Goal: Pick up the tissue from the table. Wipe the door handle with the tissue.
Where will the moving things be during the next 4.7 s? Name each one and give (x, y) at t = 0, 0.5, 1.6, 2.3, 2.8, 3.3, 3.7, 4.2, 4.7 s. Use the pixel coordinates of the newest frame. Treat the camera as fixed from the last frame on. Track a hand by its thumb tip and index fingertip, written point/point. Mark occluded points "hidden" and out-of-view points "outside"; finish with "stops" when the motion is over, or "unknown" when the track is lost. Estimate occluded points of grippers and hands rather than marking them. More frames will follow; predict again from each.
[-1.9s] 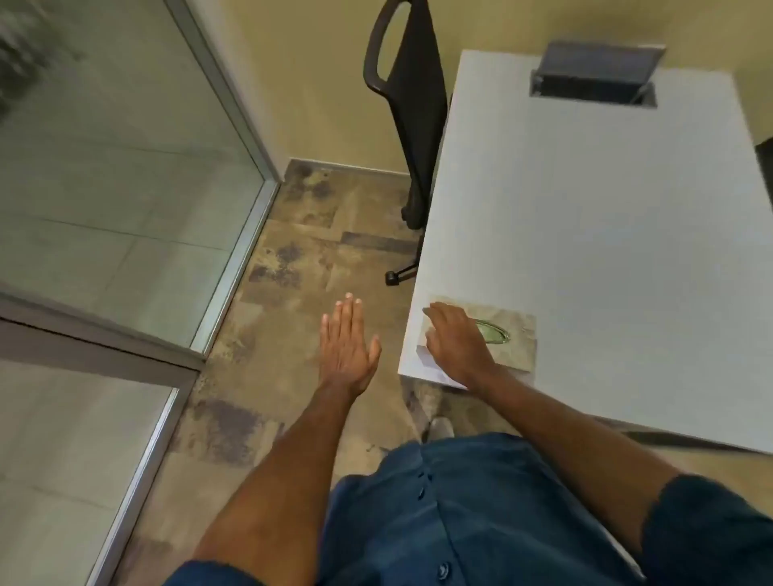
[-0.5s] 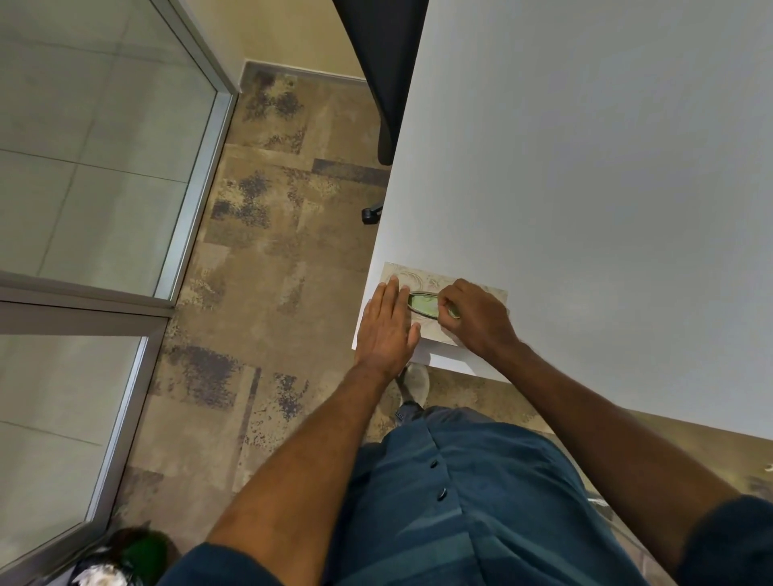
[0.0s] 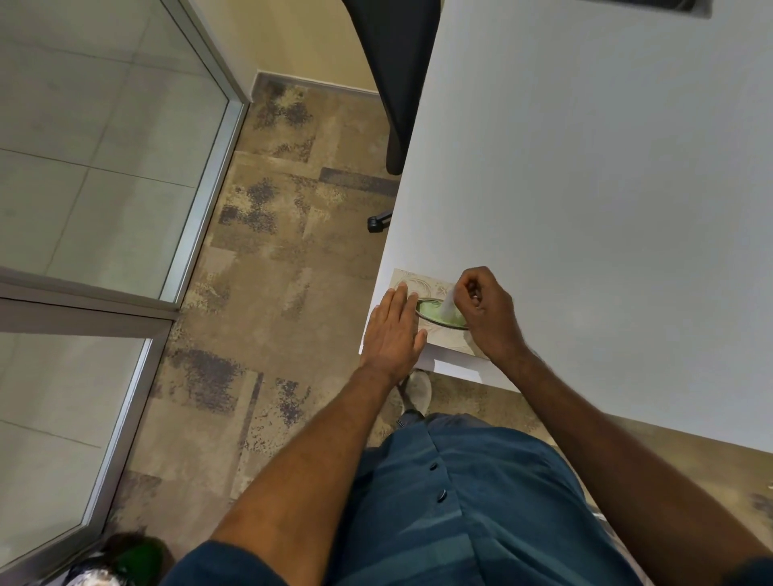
white paper tissue: (448, 304) (416, 274) outside outside outside outside outside outside outside
left hand: (424, 327)/(410, 289) (387, 292)/(407, 285) outside outside outside outside outside unknown
right hand: (460, 285)/(460, 287) (438, 229)/(436, 225) outside outside outside outside outside outside outside

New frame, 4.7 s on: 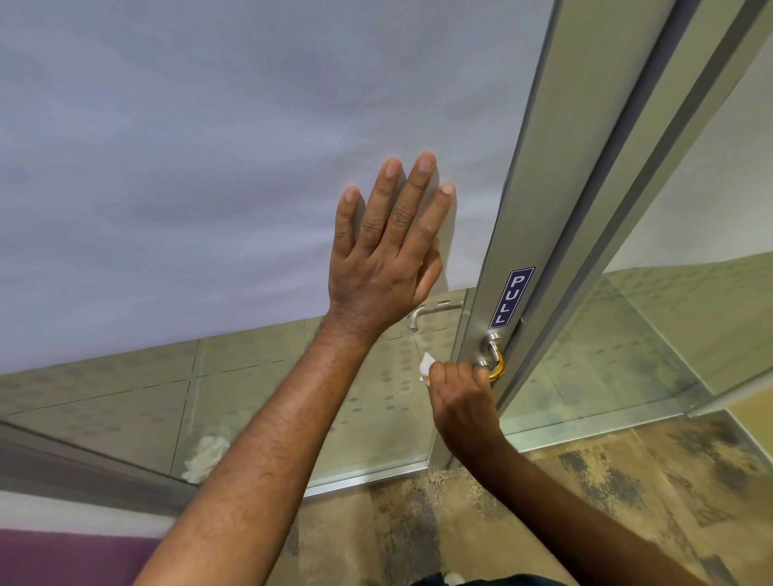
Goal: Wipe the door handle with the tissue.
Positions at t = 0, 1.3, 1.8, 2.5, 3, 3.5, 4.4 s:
white paper tissue: (426, 366) (411, 363) (425, 372) (424, 374) (434, 381) (442, 380) (461, 392)
right hand: (437, 380)/(442, 381) (415, 372)/(426, 367) (436, 378)/(444, 374) (443, 383)/(438, 356) (439, 384)/(460, 374) (461, 385)/(455, 369) (469, 387)/(468, 373)

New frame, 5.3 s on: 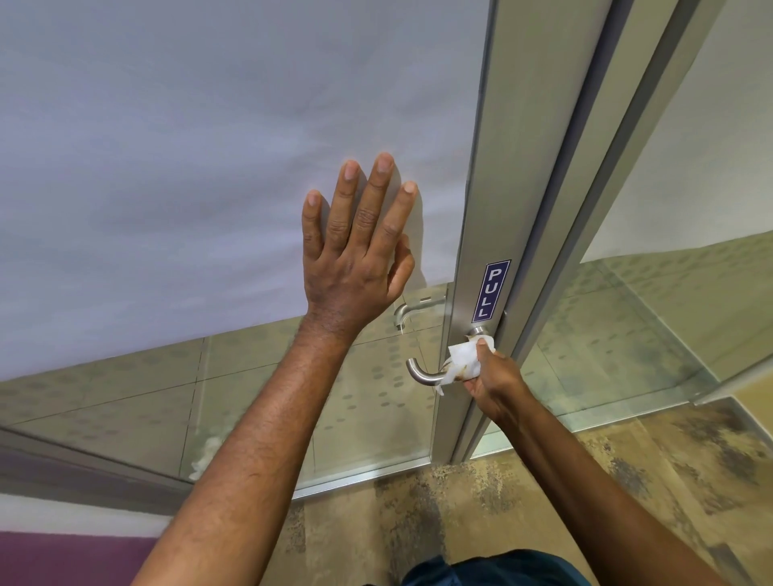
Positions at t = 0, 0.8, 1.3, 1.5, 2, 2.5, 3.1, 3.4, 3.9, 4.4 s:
white paper tissue: (464, 361) (468, 358) (467, 357) (470, 359) (477, 347) (481, 345) (477, 357) (471, 356) (478, 356) (472, 362)
right hand: (481, 340)/(465, 345) (485, 345)/(474, 348) (487, 337)/(462, 347) (490, 339)/(469, 353) (492, 344)/(489, 341) (481, 342)/(481, 349) (496, 340)/(471, 349) (463, 347)/(463, 351) (495, 341)/(477, 351) (478, 364)/(472, 349)

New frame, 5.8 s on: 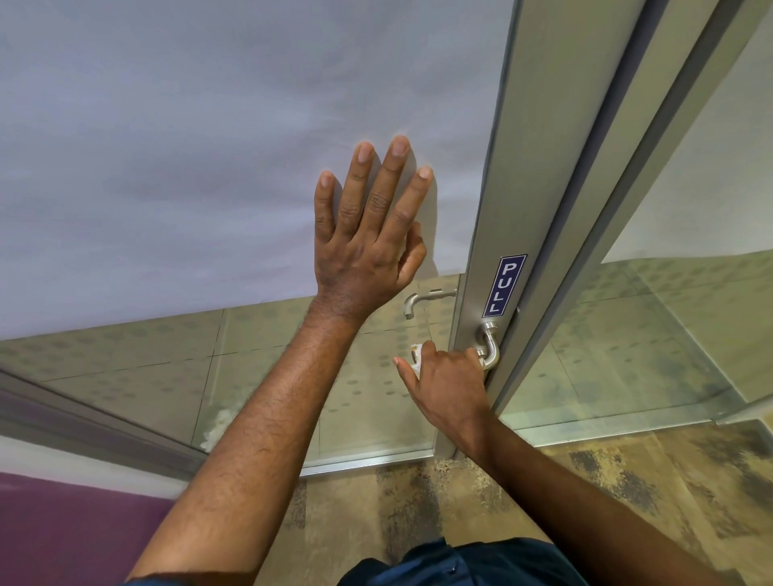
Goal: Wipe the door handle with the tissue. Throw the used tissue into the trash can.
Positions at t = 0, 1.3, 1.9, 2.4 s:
white paper tissue: (417, 359) (455, 375) (348, 403) (180, 479)
left hand: (397, 215)/(401, 159) (395, 215)/(398, 158) (323, 292)/(324, 236) (86, 525)/(89, 487)
right hand: (398, 357)/(429, 362) (473, 368)/(458, 358) (358, 420)/(341, 387) (167, 484)/(170, 480)

